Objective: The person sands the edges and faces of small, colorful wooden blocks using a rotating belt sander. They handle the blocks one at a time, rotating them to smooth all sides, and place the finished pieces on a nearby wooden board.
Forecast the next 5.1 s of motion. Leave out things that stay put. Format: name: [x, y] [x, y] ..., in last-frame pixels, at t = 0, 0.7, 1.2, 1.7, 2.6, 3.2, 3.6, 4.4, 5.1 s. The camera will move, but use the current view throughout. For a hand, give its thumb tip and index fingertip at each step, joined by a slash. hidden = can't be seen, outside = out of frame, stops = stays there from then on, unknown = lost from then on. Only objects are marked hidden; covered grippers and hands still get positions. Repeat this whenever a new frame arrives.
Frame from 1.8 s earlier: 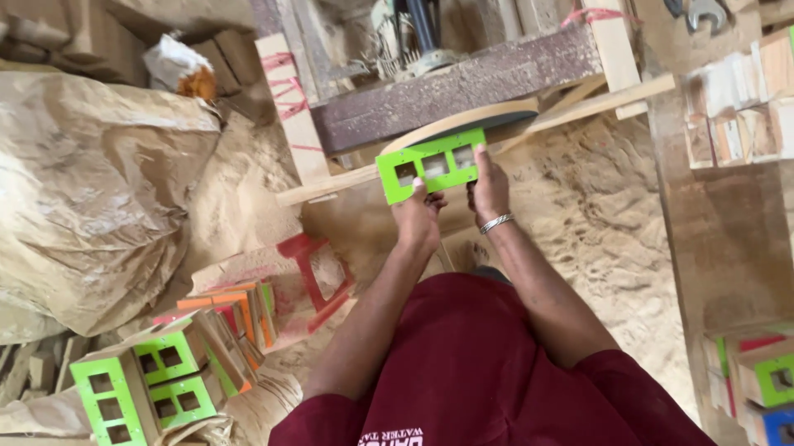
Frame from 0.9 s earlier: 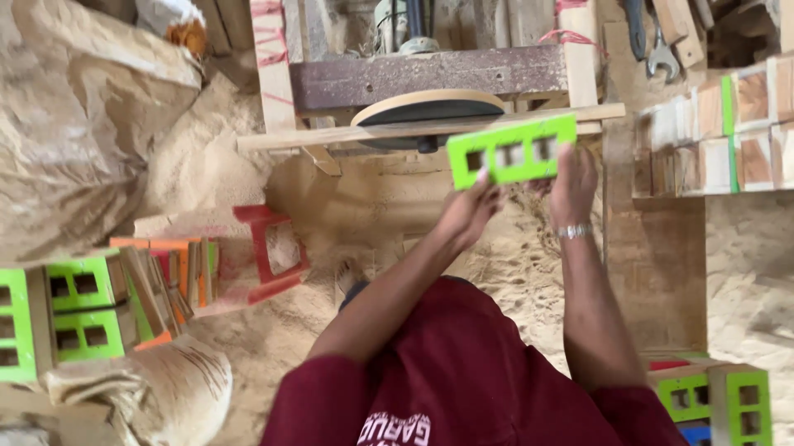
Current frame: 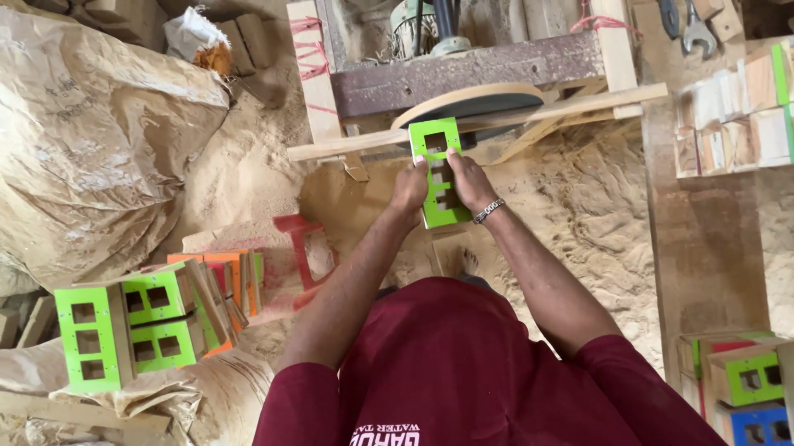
green-faced wooden box with three square holes: [439, 172] [468, 156] [489, 153] [524, 136] [424, 167] [472, 153] [516, 151] [456, 203] [395, 142]
left hand: [423, 157]/[437, 164] [451, 144]/[454, 155] [473, 136]/[474, 147] [512, 125]/[502, 134] [407, 152]/[418, 163] [457, 136]/[457, 147] [501, 137]/[494, 149] [418, 219]/[415, 199] [355, 153]/[372, 165]
right hand: [453, 149]/[439, 175] [480, 133]/[472, 163] [504, 127]/[490, 147] [543, 119]/[528, 138] [436, 144]/[431, 166] [486, 128]/[474, 150] [532, 128]/[518, 143] [504, 191]/[488, 190] [444, 131]/[435, 156]

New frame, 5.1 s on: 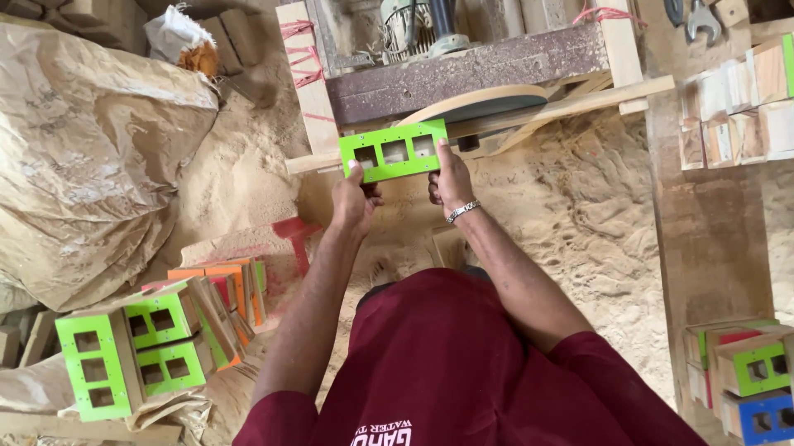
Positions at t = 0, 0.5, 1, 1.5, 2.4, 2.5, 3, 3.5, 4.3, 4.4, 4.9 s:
green-faced wooden box with three square holes: [393, 151] [448, 138] [498, 121] [539, 117] [410, 144] [403, 141] [461, 132] [536, 111] [470, 194] [458, 182] [441, 158]
left hand: [353, 163]/[371, 175] [414, 155]/[416, 165] [462, 133]/[454, 151] [503, 128]/[488, 142] [371, 161]/[385, 166] [368, 159]/[383, 166] [426, 147]/[427, 156] [497, 124]/[494, 133] [453, 181]/[457, 180] [440, 170]/[450, 171] [424, 153]/[429, 160]
right hand: [443, 140]/[435, 164] [500, 123]/[482, 144] [553, 104]/[537, 133] [597, 105]/[574, 133] [458, 130]/[450, 156] [451, 127]/[444, 153] [511, 111]/[501, 136] [593, 91]/[573, 121] [487, 178]/[469, 182] [472, 163]/[454, 178] [451, 140]/[444, 163]

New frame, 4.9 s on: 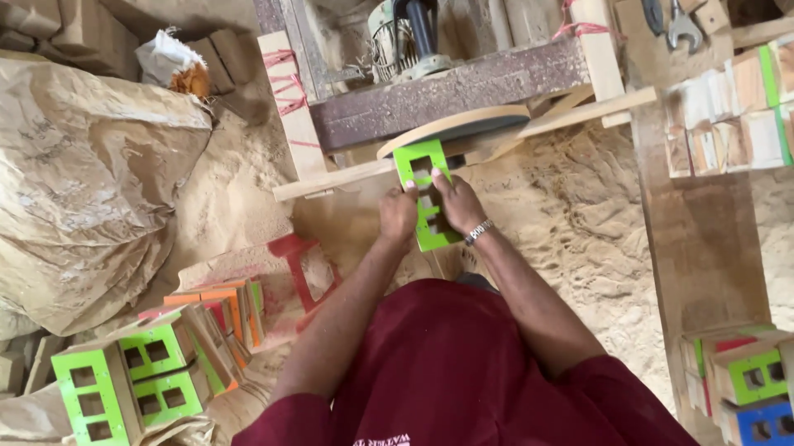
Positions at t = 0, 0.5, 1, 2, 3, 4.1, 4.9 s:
green-faced wooden box with three square holes: [429, 195] [448, 201] [461, 198] [523, 180] [528, 299] [407, 214] [436, 205]
left hand: [413, 191]/[418, 196] [432, 190]/[435, 194] [445, 188]/[445, 193] [510, 166]/[501, 174] [503, 316]/[500, 273] [392, 205]/[401, 207] [421, 194]/[421, 199]
right hand: [439, 179]/[433, 199] [458, 179]/[455, 203] [473, 176]/[468, 199] [539, 159]/[523, 173] [535, 318]/[537, 283] [418, 194]/[415, 202] [450, 186]/[447, 206]

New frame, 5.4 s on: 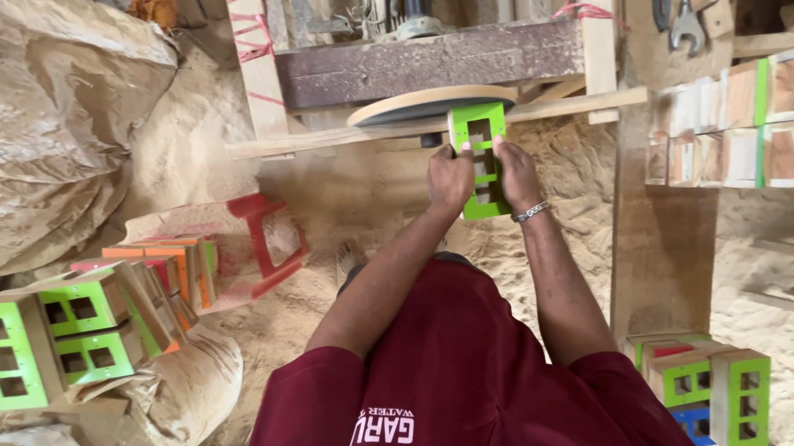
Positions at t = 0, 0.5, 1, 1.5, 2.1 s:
green-faced wooden box with three square holes: [481, 161] [504, 214] [477, 218] [411, 129] [446, 121]
left hand: [467, 148]/[460, 154] [511, 253]/[487, 228] [452, 234]/[459, 226] [390, 129]/[399, 135] [433, 122]/[444, 132]
right hand: [499, 144]/[487, 154] [512, 237]/[537, 217] [526, 251]/[518, 219] [456, 125]/[446, 127] [495, 114]/[483, 118]

